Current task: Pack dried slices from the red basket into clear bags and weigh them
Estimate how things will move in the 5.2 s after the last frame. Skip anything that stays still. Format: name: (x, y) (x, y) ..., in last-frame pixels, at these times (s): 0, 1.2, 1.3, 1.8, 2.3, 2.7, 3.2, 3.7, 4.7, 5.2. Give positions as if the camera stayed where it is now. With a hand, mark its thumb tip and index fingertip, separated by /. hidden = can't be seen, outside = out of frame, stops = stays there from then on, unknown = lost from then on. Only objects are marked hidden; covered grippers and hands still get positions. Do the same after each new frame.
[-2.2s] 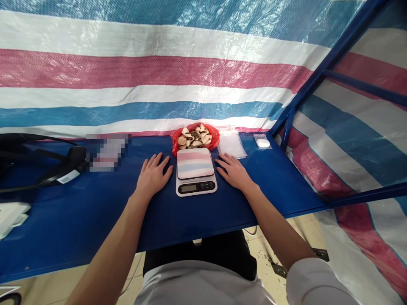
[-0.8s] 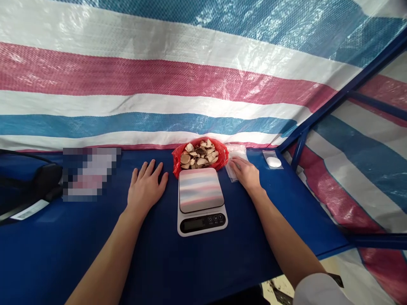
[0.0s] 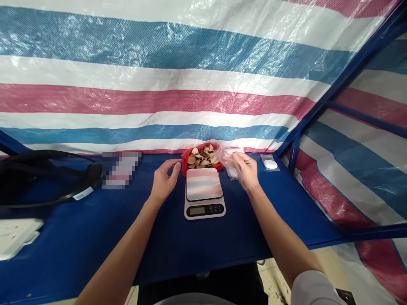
clear zip bag: (228, 159) (193, 174) (191, 174) (188, 178) (185, 179) (184, 179) (189, 170) (195, 163) (190, 164) (186, 163)
left hand: (180, 162)/(182, 160) (193, 154)/(192, 156) (191, 154)/(191, 155) (191, 150)/(189, 163) (194, 157)/(191, 162) (196, 158)/(192, 164) (190, 161)/(183, 166) (207, 170)/(198, 144) (202, 171)/(199, 147) (201, 162)/(197, 147)
right hand: (233, 153)/(229, 154) (196, 152)/(194, 150) (195, 154)/(193, 153) (194, 158)/(192, 157) (193, 157)/(192, 161) (196, 162)/(195, 165) (204, 159)/(202, 161) (203, 154)/(202, 156) (200, 156)/(199, 160) (198, 152)/(196, 152)

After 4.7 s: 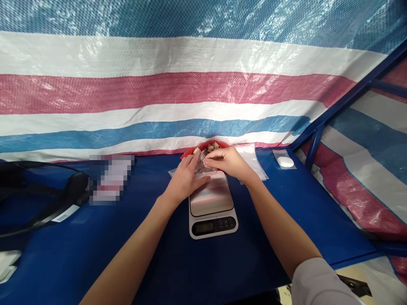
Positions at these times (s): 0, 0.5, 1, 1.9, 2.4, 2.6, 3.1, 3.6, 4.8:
clear zip bag: (193, 169) (188, 168) (178, 162) (180, 163) (180, 165) (181, 165) (183, 165) (185, 165) (190, 168)
dried slices, first pinch: hidden hidden hidden hidden hidden hidden (203, 157) (203, 156) (195, 166)
left hand: (207, 177)/(204, 149) (207, 168)/(201, 149) (192, 159)/(182, 143) (194, 161)/(186, 146) (194, 162)/(188, 147) (194, 162)/(188, 146) (196, 163)/(190, 147) (198, 166)/(193, 147) (208, 172)/(202, 148)
right hand: (205, 162)/(204, 166) (203, 158)/(200, 157) (202, 159)/(201, 156) (204, 166)/(200, 161) (204, 161)/(201, 160) (203, 160)/(202, 159) (207, 156)/(204, 153) (206, 155)/(205, 154) (196, 165)/(195, 168)

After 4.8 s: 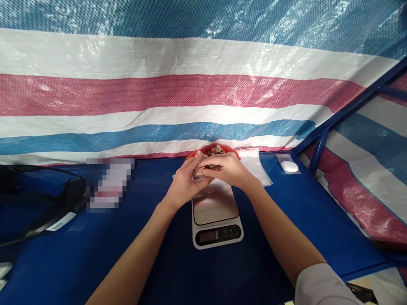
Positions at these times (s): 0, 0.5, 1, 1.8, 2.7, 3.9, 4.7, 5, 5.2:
clear zip bag: (194, 174) (195, 173) (182, 172) (184, 173) (185, 172) (195, 175) (194, 179) (201, 177) (211, 178)
dried slices, second pinch: hidden hidden hidden hidden (210, 164) (197, 170) hidden hidden hidden
left hand: (212, 177)/(207, 153) (212, 177)/(204, 150) (196, 168)/(186, 148) (198, 170)/(189, 149) (199, 170)/(193, 151) (210, 179)/(206, 154) (211, 178)/(208, 154) (213, 183)/(209, 155) (213, 188)/(208, 160)
right hand: (200, 170)/(199, 173) (203, 170)/(198, 166) (216, 162)/(211, 159) (203, 162)/(201, 157) (212, 160)/(209, 161) (206, 166)/(198, 171) (199, 173)/(197, 173) (208, 173)/(206, 173) (223, 173)/(219, 170)

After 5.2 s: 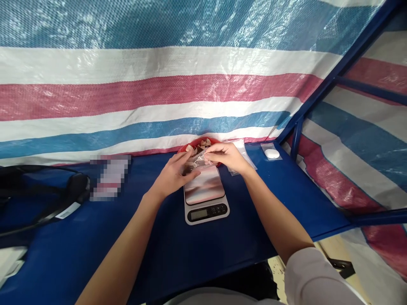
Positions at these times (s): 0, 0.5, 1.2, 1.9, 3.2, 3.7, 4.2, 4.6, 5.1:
clear zip bag: (198, 166) (203, 176) (204, 175) (204, 175) (206, 176) (207, 182) (205, 180) (198, 171) (176, 167)
left hand: (199, 174)/(195, 150) (198, 184)/(196, 167) (170, 174)/(169, 166) (175, 180)/(172, 169) (192, 185)/(195, 173) (195, 187)/(199, 176) (200, 182)/(200, 167) (208, 176)/(202, 154) (185, 162)/(182, 153)
right hand: (204, 158)/(203, 157) (219, 167)/(218, 167) (233, 163)/(231, 161) (226, 174)/(222, 166) (224, 165)/(221, 161) (221, 170)/(219, 165) (213, 167)/(211, 162) (199, 163)/(196, 158) (199, 159)/(195, 158)

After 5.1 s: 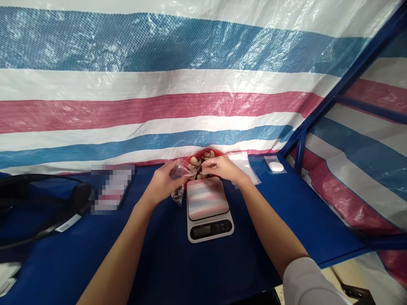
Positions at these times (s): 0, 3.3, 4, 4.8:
dried slices, third pinch: hidden hidden (200, 163) (189, 168)
left hand: (191, 175)/(187, 165) (182, 171)/(182, 164) (185, 172)/(185, 167) (195, 178)/(195, 163)

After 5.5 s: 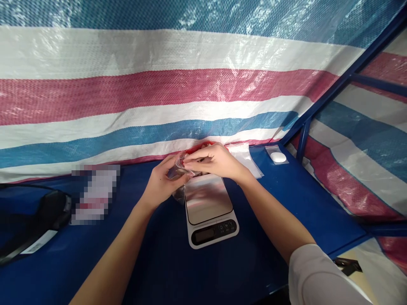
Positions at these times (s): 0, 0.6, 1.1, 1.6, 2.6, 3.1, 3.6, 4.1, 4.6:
clear zip bag: (181, 178) (195, 178) (209, 188) (209, 188) (209, 188) (209, 188) (209, 188) (213, 192) (214, 193)
left hand: (195, 175)/(191, 155) (201, 184)/(196, 157) (199, 198)/(198, 178) (176, 193)/(175, 178) (176, 203)/(175, 185) (176, 202)/(175, 185) (177, 196)/(176, 182) unknown
right hand: (186, 168)/(182, 167) (205, 169)/(202, 165) (229, 182)/(226, 175) (243, 176)/(238, 170) (236, 190)/(228, 177) (236, 190)/(229, 177) (238, 183)/(231, 172) (229, 180)/(224, 171) (231, 184)/(225, 172)

